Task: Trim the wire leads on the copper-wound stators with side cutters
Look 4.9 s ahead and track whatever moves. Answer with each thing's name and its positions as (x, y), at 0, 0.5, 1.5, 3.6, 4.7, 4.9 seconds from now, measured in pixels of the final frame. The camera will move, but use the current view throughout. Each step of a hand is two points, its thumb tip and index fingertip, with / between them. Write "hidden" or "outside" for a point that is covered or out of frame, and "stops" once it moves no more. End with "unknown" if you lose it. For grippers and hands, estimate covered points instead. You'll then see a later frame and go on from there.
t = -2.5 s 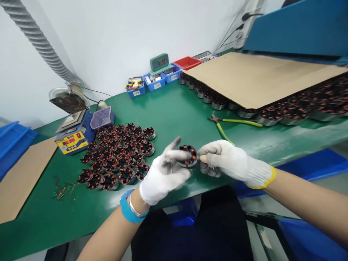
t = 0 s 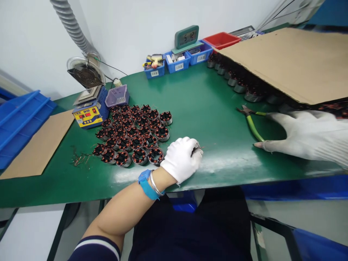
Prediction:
green-handled side cutters: (253, 118) (237, 129) (231, 165) (244, 140) (243, 132) (243, 132)
copper-wound stator: (156, 156) (156, 156) (156, 156) (159, 159) (209, 154) (208, 153)
left hand: (198, 149)/(196, 150) (197, 148)/(197, 150) (196, 146)/(196, 149) (167, 157)/(164, 157) (213, 177)/(199, 133) (220, 167)/(198, 127)
right hand: (248, 137)/(266, 117) (248, 133)/(246, 124) (227, 171)/(227, 176) (238, 145)/(236, 135) unknown

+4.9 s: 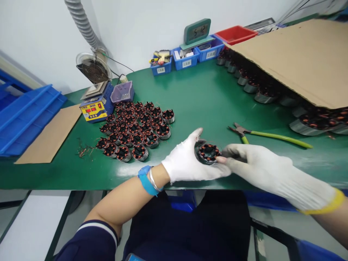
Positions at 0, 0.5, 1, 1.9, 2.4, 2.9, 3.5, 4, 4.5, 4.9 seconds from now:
copper-wound stator: (208, 154) (208, 154) (207, 156) (208, 161) (209, 167) (204, 160) (202, 159) (205, 165) stops
left hand: (219, 169)/(199, 127) (220, 164)/(204, 129) (217, 164)/(201, 129) (217, 176)/(203, 123) (215, 183)/(203, 124) (209, 174)/(202, 127) (217, 171)/(213, 147) (210, 167)/(208, 161) (212, 165)/(208, 162) (211, 168)/(208, 163)

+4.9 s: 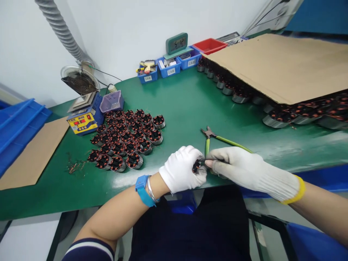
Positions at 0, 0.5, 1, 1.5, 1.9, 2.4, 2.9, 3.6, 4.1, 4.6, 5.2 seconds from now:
copper-wound stator: (198, 165) (197, 166) (199, 167) (200, 166) (201, 171) (200, 169) (200, 167) (203, 159) (202, 166) (197, 161) (182, 152)
left hand: (203, 167)/(200, 162) (201, 169)/(199, 164) (203, 169)/(199, 167) (205, 170)/(200, 162) (206, 172)/(203, 168) (206, 174)/(201, 161) (202, 150)/(200, 160) (210, 169)/(209, 156) (213, 173)/(206, 155) (204, 166)/(197, 147) (185, 153)/(185, 150)
right hand: (205, 161)/(217, 170) (210, 160)/(225, 171) unknown

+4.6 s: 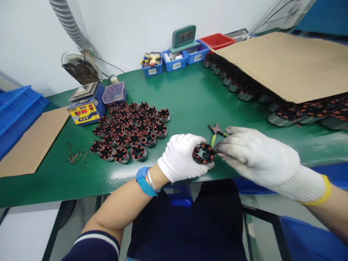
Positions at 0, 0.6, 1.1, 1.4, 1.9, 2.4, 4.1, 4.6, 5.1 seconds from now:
green-handled side cutters: (219, 134) (219, 134) (228, 133) (233, 136) (215, 163) (212, 159) (213, 148) (213, 148) hidden
copper-wound stator: (203, 154) (187, 146) (187, 145) (188, 144) (189, 144) (189, 144) (320, 65) (337, 66) (199, 153)
left hand: (210, 160)/(204, 141) (190, 147)/(190, 144) (190, 142)/(189, 145) (191, 142)/(191, 143) (191, 142)/(193, 143) (190, 142)/(192, 143) (192, 133)/(190, 125) (192, 132)/(189, 125) (211, 133)/(204, 130)
right hand: (224, 149)/(218, 152) (218, 163)/(215, 131) (231, 139)/(228, 126) (223, 147)/(212, 128) (213, 165)/(198, 147) (211, 164)/(196, 148) (300, 58)/(305, 74) (319, 59)/(327, 70) (201, 157)/(195, 143)

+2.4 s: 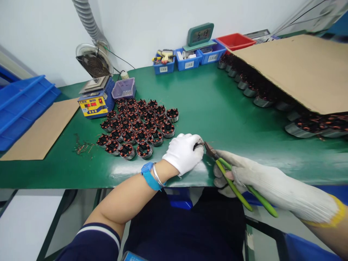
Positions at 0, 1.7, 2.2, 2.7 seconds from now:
green-handled side cutters: (223, 165) (225, 153) (225, 153) hidden
copper-wound stator: (196, 147) outside outside (209, 157)
left hand: (198, 145)/(200, 146) (203, 136)/(202, 128) (203, 134)/(201, 128) (226, 138)/(215, 134)
right hand: (221, 170)/(204, 151) (333, 64)/(335, 82) outside (210, 162)/(204, 146)

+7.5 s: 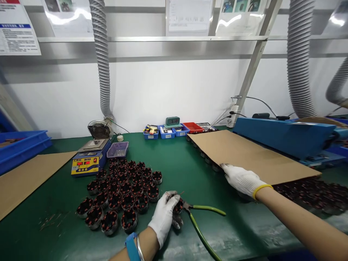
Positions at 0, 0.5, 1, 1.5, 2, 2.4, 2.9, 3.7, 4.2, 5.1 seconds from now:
copper-wound stator: (177, 205) (178, 205) (195, 218) (238, 150) (236, 151) stops
copper-wound stator: (153, 194) (153, 194) (153, 194) (153, 194) (160, 200) (167, 205) (186, 224) (187, 228) (187, 222) (186, 227)
left hand: (180, 191)/(176, 192) (181, 192)/(178, 192) (187, 215)/(197, 203) (187, 210)/(194, 204) (175, 197)/(168, 188) (170, 209)/(169, 203) (201, 252)/(184, 198) (193, 244)/(192, 214) (187, 219)/(184, 211) (189, 242)/(188, 216)
right hand: (222, 173)/(222, 168) (194, 213)/(185, 178) (198, 225)/(190, 201) (229, 141)/(237, 143) (204, 234)/(192, 202) (198, 216)/(195, 197) (198, 238)/(196, 216) (198, 236)/(197, 235) (195, 228)/(199, 225) (197, 230)/(201, 224)

